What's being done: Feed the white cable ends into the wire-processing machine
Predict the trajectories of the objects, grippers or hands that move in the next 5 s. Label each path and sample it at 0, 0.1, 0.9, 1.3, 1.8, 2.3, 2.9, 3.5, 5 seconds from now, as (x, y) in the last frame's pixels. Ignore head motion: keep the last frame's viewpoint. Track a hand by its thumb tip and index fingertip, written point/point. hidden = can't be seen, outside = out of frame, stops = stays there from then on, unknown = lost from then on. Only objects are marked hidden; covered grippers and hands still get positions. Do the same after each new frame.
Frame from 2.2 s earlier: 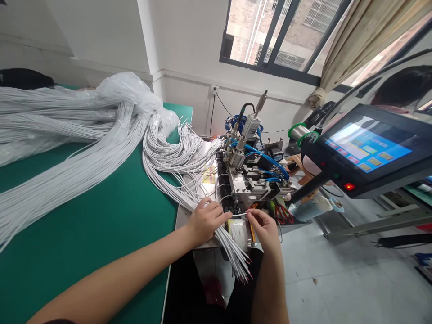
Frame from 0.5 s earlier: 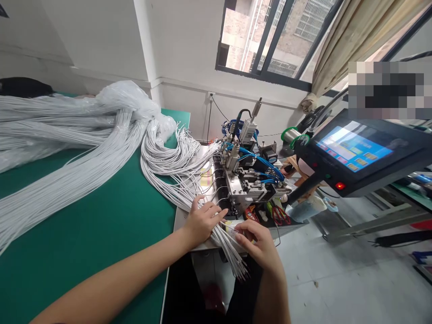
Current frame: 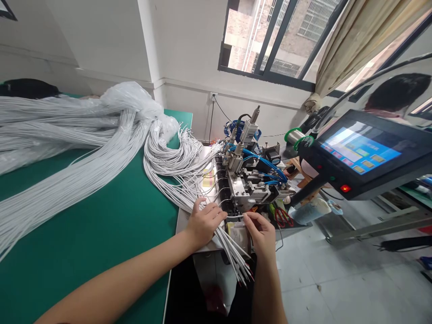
white cable: (234, 217) (233, 218) (231, 218) (232, 217) (233, 214) (232, 213) (232, 214) (224, 201) hidden
white cable: hidden hidden hidden hidden hidden hidden hidden (234, 239) (237, 216)
left hand: (220, 215)/(226, 215) (220, 216)/(225, 218) (220, 215)/(219, 221) (218, 214)/(221, 220) (214, 216)/(227, 215) (214, 218)/(226, 215) (213, 219)/(222, 216) (214, 217)/(229, 215) (217, 218)/(229, 217)
right hand: (245, 217)/(243, 217) (245, 216)/(242, 215) (245, 220)/(237, 216) (245, 219)/(240, 217) (245, 212)/(244, 218) (242, 211)/(245, 218) (244, 213)/(246, 220) (242, 252)/(242, 256) (246, 216)/(245, 217)

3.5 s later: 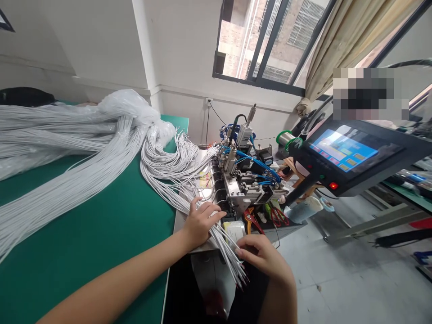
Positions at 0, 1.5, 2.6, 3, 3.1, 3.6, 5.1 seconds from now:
white cable: (229, 238) (233, 216) (228, 213) (227, 214) (227, 214) (227, 214) hidden
left hand: (211, 217)/(225, 214) (213, 218)/(225, 217) (212, 218)/(220, 215) (212, 218)/(218, 216) (213, 217)/(219, 214) (214, 217)/(223, 212) (220, 223)/(225, 223)
right hand: (238, 249)/(238, 254) (241, 216)/(241, 217) (238, 211)/(241, 220) (246, 215)/(248, 225) (248, 215)/(250, 226) (249, 228)/(247, 234) (249, 219)/(245, 217)

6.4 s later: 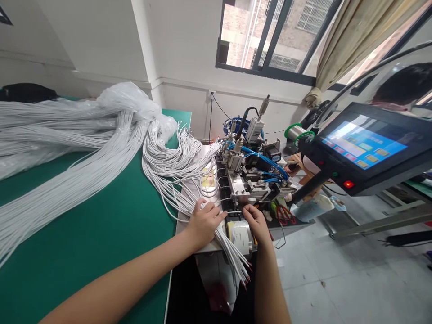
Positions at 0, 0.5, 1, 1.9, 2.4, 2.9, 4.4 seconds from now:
white cable: hidden hidden hidden (237, 251) (243, 228) (239, 223) (234, 213)
left hand: (213, 219)/(226, 213) (214, 218)/(226, 214) (215, 217)/(221, 216) (216, 216)/(229, 210) (225, 225)/(234, 224) (226, 224)/(227, 224) (217, 220)/(228, 214)
right hand: (243, 209)/(245, 216) (242, 210)/(245, 216) (247, 211)/(248, 219) (249, 261)/(251, 267) (255, 229)/(254, 235) (251, 224)/(249, 227) (243, 211)/(245, 217)

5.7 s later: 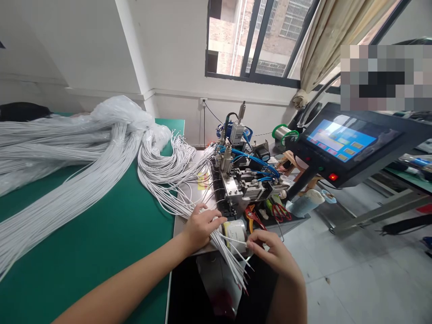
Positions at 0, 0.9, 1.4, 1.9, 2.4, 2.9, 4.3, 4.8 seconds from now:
white cable: (235, 239) (235, 218) (232, 212) (230, 211) (227, 213) (227, 213) hidden hidden
white cable: hidden hidden hidden hidden hidden (234, 239) (232, 218) (233, 214)
left hand: (215, 220)/(227, 220) (217, 226)/(229, 219) (213, 222)/(227, 216) (210, 223)/(224, 214) (213, 220)/(221, 217) (217, 219)/(225, 215) (218, 221)/(217, 225) (213, 225)/(226, 216)
right hand: (248, 242)/(250, 248) (244, 214)/(242, 220) (238, 210)/(241, 218) (237, 210)/(241, 216) (242, 211)/(245, 221) (247, 238)/(241, 236) (248, 215)/(241, 213) (241, 213)/(240, 215)

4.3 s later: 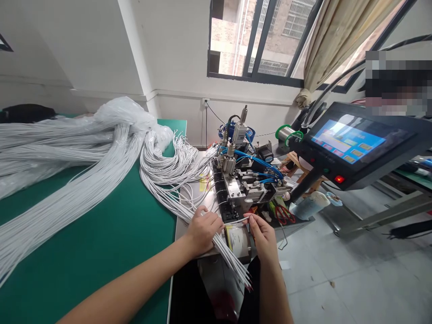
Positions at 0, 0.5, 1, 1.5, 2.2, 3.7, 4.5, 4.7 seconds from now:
white cable: (235, 221) (235, 217) (232, 214) (231, 214) (223, 202) hidden hidden hidden
white cable: hidden hidden hidden hidden hidden (240, 229) (235, 217) (232, 215)
left hand: (220, 224)/(219, 228) (215, 227)/(229, 219) (215, 226)/(226, 217) (213, 226)/(225, 217) (215, 222)/(226, 216) (228, 236)/(231, 231) (217, 227)/(228, 220) (216, 226)/(225, 217)
right hand: (250, 218)/(244, 216) (244, 216)/(243, 217) (240, 211)/(243, 218) (240, 212)/(243, 219) (252, 228)/(249, 236) (254, 222)/(250, 226) (244, 214)/(244, 218) (241, 212)/(242, 218)

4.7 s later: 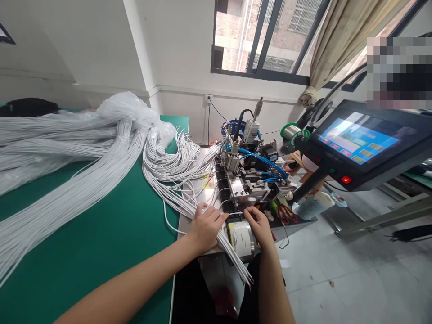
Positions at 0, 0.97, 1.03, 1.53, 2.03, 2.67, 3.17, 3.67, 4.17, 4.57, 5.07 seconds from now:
white cable: hidden hidden hidden hidden (243, 246) (242, 227) (237, 219) (234, 213) (232, 213) (227, 205) hidden
left hand: (219, 224)/(228, 215) (218, 224)/(227, 216) (218, 224)/(228, 215) (219, 222)/(232, 215) (227, 230)/(236, 229) (231, 232)/(229, 231) (217, 224)/(221, 226) (216, 223)/(226, 217) (214, 226)/(225, 216) (216, 223)/(224, 215) (225, 227)/(235, 220)
right hand: (245, 211)/(245, 217) (247, 212)/(248, 221) (249, 214)/(249, 223) (252, 252)/(247, 250) (258, 252)/(260, 258) (259, 221)/(255, 220) (253, 215)/(249, 213) (243, 211)/(245, 215) (243, 211)/(246, 217) (251, 216)/(253, 226) (247, 259)/(240, 247)

